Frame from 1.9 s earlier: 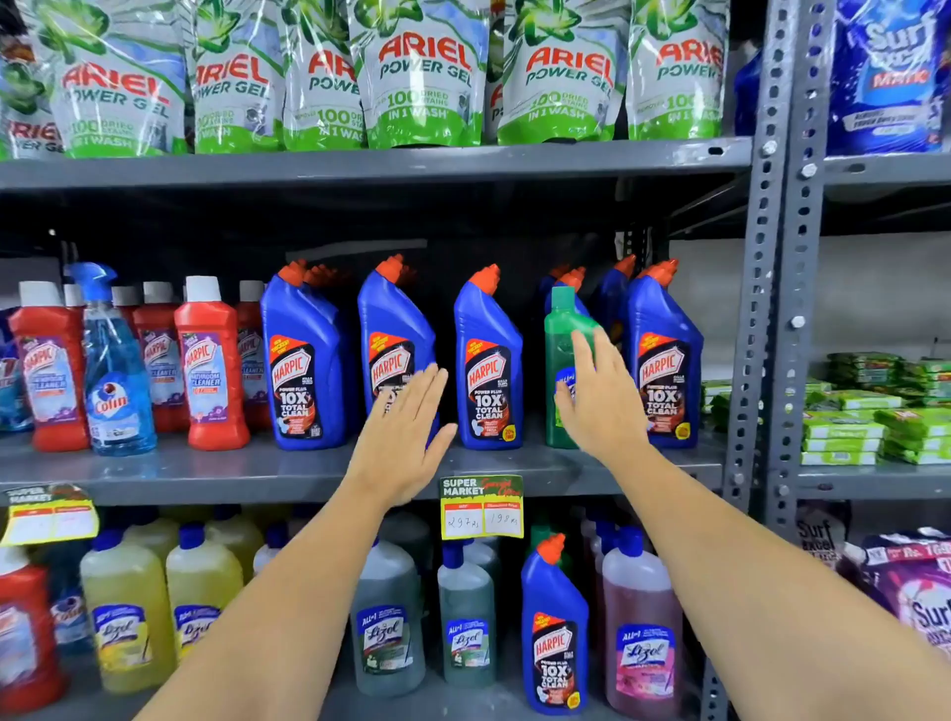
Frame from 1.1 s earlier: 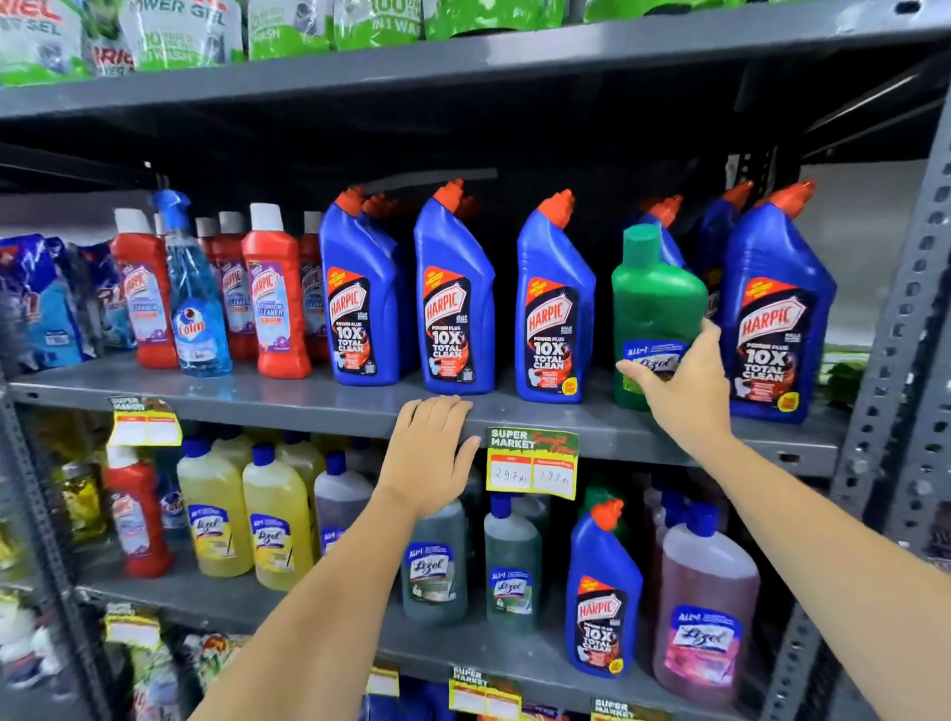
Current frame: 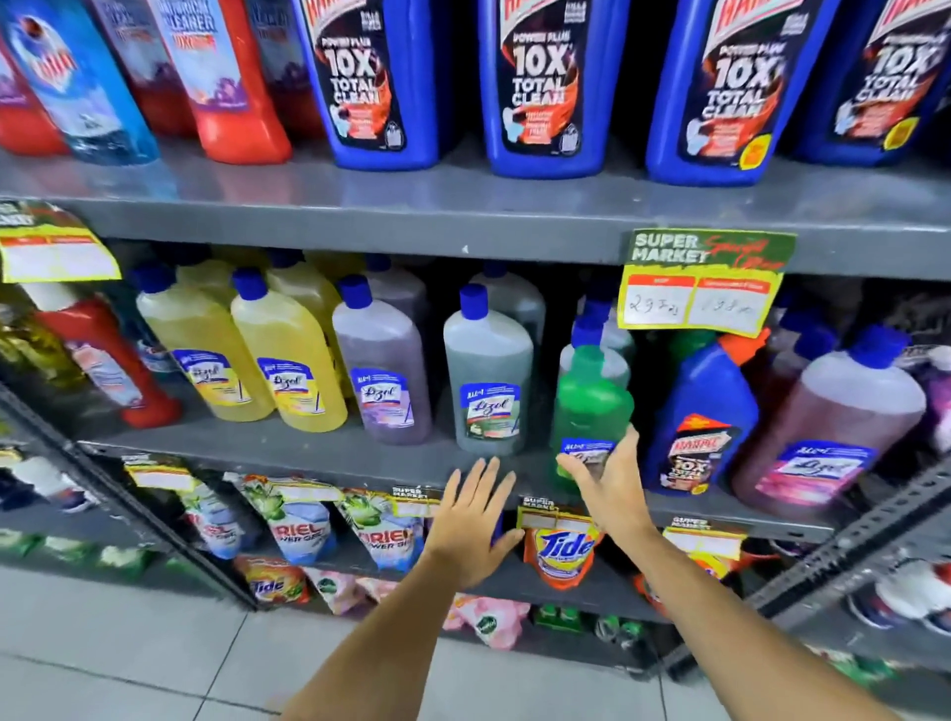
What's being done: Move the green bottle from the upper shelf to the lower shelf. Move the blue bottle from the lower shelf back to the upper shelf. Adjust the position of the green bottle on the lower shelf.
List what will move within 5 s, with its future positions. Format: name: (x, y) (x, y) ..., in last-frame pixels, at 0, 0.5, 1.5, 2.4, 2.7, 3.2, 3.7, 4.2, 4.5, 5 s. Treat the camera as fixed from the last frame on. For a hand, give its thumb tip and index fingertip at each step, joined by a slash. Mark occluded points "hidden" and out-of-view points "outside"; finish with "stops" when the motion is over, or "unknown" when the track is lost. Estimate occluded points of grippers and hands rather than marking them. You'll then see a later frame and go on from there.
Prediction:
green Lizol bottle: (590, 418) (591, 429) (591, 429) (591, 429) (591, 429) (591, 429) (591, 429) (591, 429) (590, 415) (640, 422)
blue Harpic bottle: (701, 418) (701, 418) (812, 462) outside outside outside outside outside stops
left hand: (517, 531)/(502, 485) (511, 526)/(502, 474) (558, 405)/(568, 372) (588, 219)/(580, 202) (586, 218)/(581, 200) (587, 215)/(581, 198) (585, 214)/(580, 194) (540, 453)/(538, 413) (518, 513)/(501, 493) (518, 521)/(505, 492)
right hand: (561, 459)/(602, 421) (651, 479)/(712, 464) (692, 509)/(796, 471) (859, 95)/outside (818, 115)/outside (828, 114)/outside (844, 96)/outside (605, 445)/(656, 414) (536, 452)/(617, 421) (586, 460)/(658, 436)

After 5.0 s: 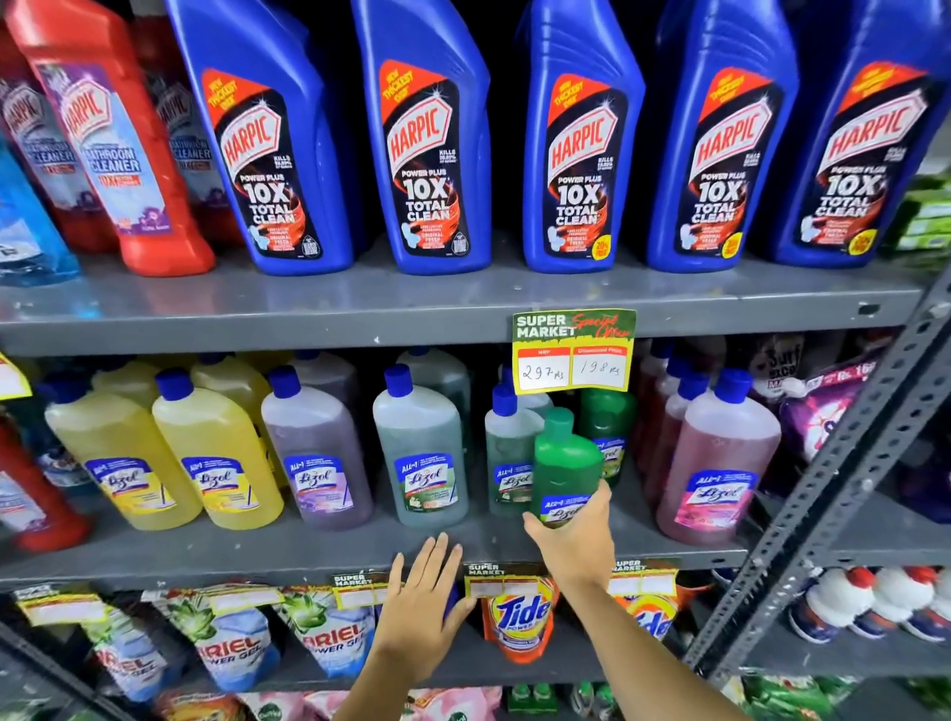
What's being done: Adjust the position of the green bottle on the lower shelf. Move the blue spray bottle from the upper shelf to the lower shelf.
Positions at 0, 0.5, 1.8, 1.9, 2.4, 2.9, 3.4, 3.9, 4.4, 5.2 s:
green Lizol bottle: (566, 473) (618, 475) (616, 463) (616, 463) (616, 463) hidden hidden hidden hidden hidden
blue Colin spray bottle: (21, 216) (21, 216) (21, 216) (21, 216) (21, 216) (21, 216) (21, 216) outside outside (173, 484)
left hand: (467, 590)/(453, 562) (464, 587)/(448, 560) (466, 589)/(448, 551) (464, 579)/(445, 542) (220, 538)/(206, 477) outside outside outside outside (111, 599)/(134, 573)
right hand: (523, 516)/(585, 483) (568, 528)/(643, 492) (579, 530)/(637, 494) (581, 532)/(622, 494) (337, 479)/(361, 413) outside/(10, 227) outside outside outside (183, 531)/(200, 483)

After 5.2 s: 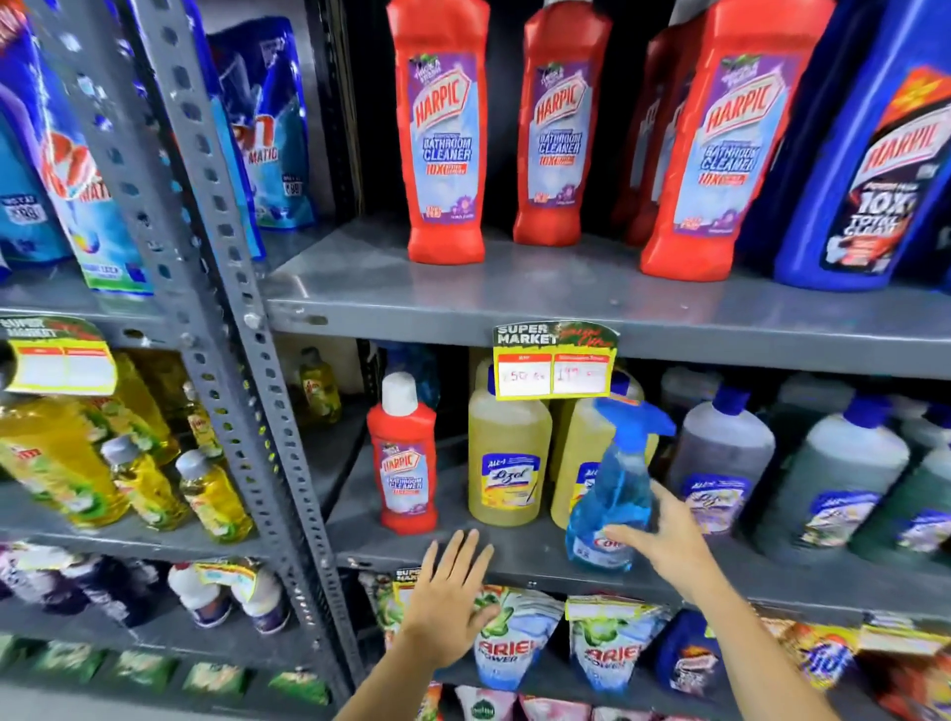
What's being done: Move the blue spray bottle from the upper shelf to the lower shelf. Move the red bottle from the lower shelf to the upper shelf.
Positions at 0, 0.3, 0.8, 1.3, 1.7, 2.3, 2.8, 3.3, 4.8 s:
red Harpic bottle: (404, 458) (404, 458) (404, 458) (404, 458) (405, 455) (420, 472) (622, 99) (587, 131) (566, 129)
left hand: (495, 597)/(478, 569) (493, 609)/(476, 570) (493, 610)/(477, 570) (396, 568)/(375, 535) (409, 575)/(376, 551) (408, 584)/(387, 559) (431, 326)/(418, 291) (436, 322)/(418, 293) (442, 321)/(419, 289)
right hand: (602, 541)/(612, 493) (597, 540)/(617, 489) (600, 537)/(620, 505) (515, 560)/(517, 545) (387, 480)/(415, 434) (409, 502)/(422, 458) (569, 153)/(606, 84) (556, 253)/(572, 173) (552, 261)/(568, 186)

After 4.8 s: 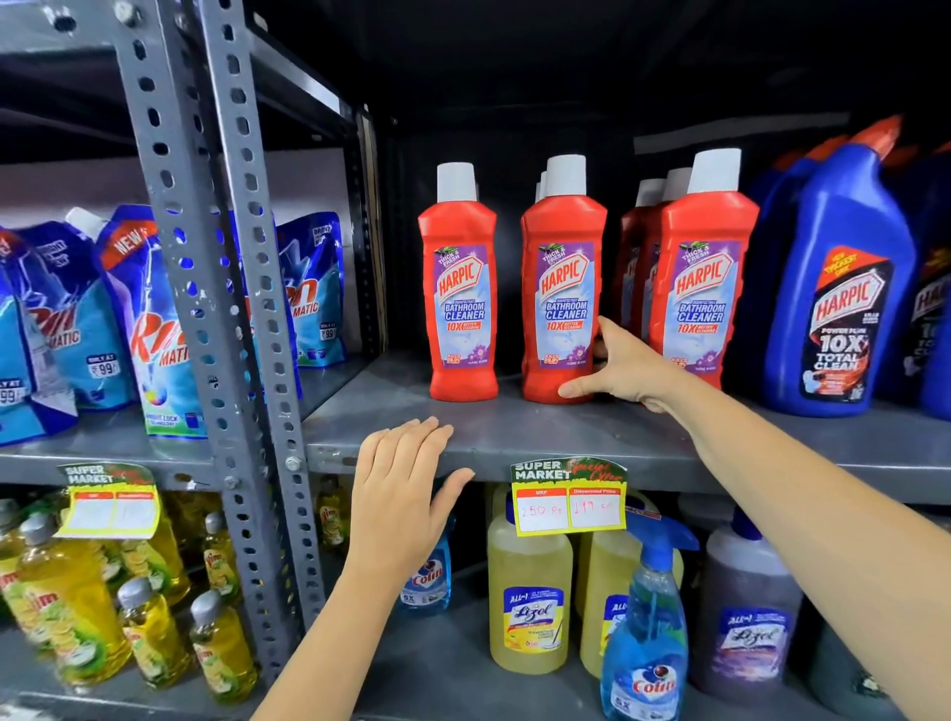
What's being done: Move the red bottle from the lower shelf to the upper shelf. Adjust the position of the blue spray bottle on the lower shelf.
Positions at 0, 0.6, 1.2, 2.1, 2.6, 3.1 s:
blue Colin spray bottle: (648, 635) (648, 635) (619, 633) (419, 576) stops
left hand: (463, 459)/(441, 428) (446, 604)/(428, 544) outside/(422, 704) outside/(418, 714) outside/(417, 720) outside
right hand: (559, 396)/(567, 330) (705, 495)/(720, 488) (611, 712)/(627, 643) (415, 653)/(442, 607) (403, 649)/(435, 604) (405, 648)/(435, 601)

